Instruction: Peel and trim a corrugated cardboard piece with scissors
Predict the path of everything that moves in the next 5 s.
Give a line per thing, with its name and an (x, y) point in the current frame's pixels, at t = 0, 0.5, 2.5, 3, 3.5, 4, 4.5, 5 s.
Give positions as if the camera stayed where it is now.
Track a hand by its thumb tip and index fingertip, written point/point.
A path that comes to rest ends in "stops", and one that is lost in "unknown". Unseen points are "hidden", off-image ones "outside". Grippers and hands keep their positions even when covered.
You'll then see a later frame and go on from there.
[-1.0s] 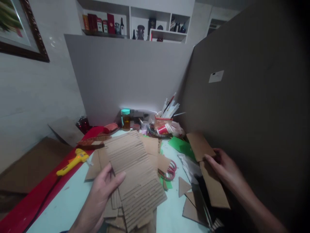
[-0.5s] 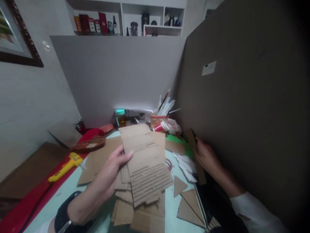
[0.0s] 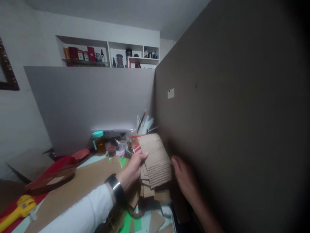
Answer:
large peeled corrugated cardboard sheet: (155, 160) (156, 153) (70, 160) (80, 168) (93, 166) (107, 182) (118, 169) (112, 179)
cardboard panel with two slots: hidden hidden (148, 161) (152, 159) (158, 162) (148, 155) (101, 158) (99, 158)
stack of cardboard cutouts: (146, 184) (148, 180) (148, 180) (148, 180) (148, 180) (148, 180) (144, 158) (158, 156)
left hand: (148, 147)/(150, 146) (148, 142)/(149, 142) (79, 152)/(77, 154) (83, 152)/(90, 151) (89, 152)/(89, 143) (106, 159)/(108, 155) (106, 158)/(109, 151) (102, 158)/(104, 151)
right hand: (169, 160)/(168, 159) (168, 160)/(167, 156) (157, 168)/(157, 166) (153, 171)/(157, 164) (159, 170)/(163, 166) (153, 165)/(155, 152) (134, 167)/(137, 171) (159, 169)/(162, 163)

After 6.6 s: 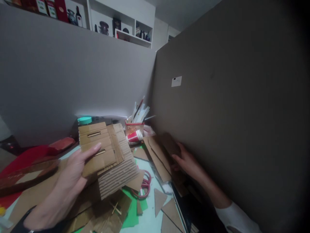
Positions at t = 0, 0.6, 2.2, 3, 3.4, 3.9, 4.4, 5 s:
large peeled corrugated cardboard sheet: (118, 168) (116, 167) (91, 150) (91, 152) (90, 149) (90, 152) (92, 153) (93, 153)
cardboard panel with two slots: (97, 148) (95, 145) (56, 136) (53, 135) (53, 135) (53, 135) (57, 135) (58, 135)
long plain cardboard piece: (173, 155) (165, 152) (166, 157) stops
red paper sheet: hidden hidden hidden hidden hidden (139, 145) (156, 154) (175, 174)
left hand: (105, 148)/(103, 140) (102, 147)/(101, 139) (68, 135)/(71, 129) (65, 135)/(64, 127) (65, 135)/(65, 127) (65, 136)/(65, 127) (68, 136)/(71, 128) (71, 137)/(75, 128)
right hand: (171, 153)/(172, 147) (159, 171)/(161, 168) (174, 186)/(163, 171) (141, 159)/(142, 154) (138, 157)/(140, 153) (144, 141)/(144, 139) (158, 142)/(158, 143) (155, 155)/(155, 159)

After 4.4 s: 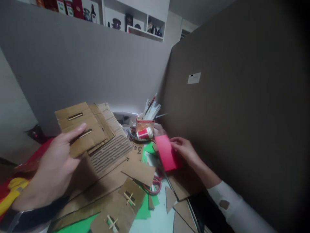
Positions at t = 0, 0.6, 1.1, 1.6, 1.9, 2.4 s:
red paper sheet: (167, 153) (188, 174) (193, 199) hidden hidden hidden
right hand: (170, 140)/(169, 141) (167, 153)/(167, 157) (170, 166)/(172, 175) (163, 219)/(159, 215) (151, 186)/(146, 180) (148, 185)/(148, 181)

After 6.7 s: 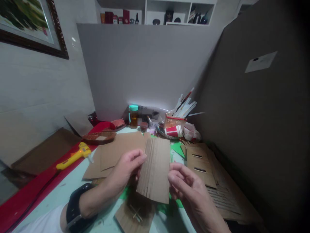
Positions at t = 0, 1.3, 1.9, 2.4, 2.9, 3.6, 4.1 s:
small rectangular corrugated cardboard piece: (155, 170) (162, 177) (155, 185) (159, 190) (158, 194) (160, 193) (161, 190)
left hand: (149, 154)/(142, 164) (151, 163)/(160, 160) (155, 181)/(153, 162) (159, 185)/(159, 180) (156, 180)/(158, 182) (160, 179)/(167, 173) (164, 184)/(169, 171)
right hand: (169, 171)/(167, 171) (173, 170)/(173, 173) unknown

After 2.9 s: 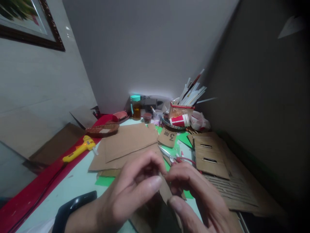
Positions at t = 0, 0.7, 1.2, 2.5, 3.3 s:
small rectangular corrugated cardboard piece: (166, 191) (167, 188) (168, 185) (172, 180) (167, 173)
left hand: (162, 176)/(165, 177) (167, 173)/(174, 166) (172, 179)/(177, 164) (171, 183)/(170, 153) (164, 166)/(159, 147)
right hand: (170, 195)/(169, 190) (172, 189)/(174, 200) (175, 188)/(178, 206) (174, 186)/(179, 207) (179, 166)/(178, 172)

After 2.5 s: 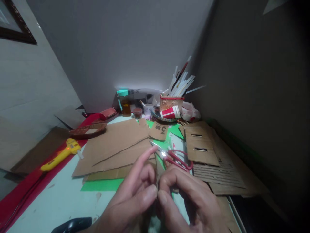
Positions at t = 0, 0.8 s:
small rectangular corrugated cardboard piece: (158, 178) (153, 171)
left hand: (156, 182)/(157, 148) (148, 165)/(145, 144)
right hand: (160, 185)/(166, 207) (165, 162)/(166, 168)

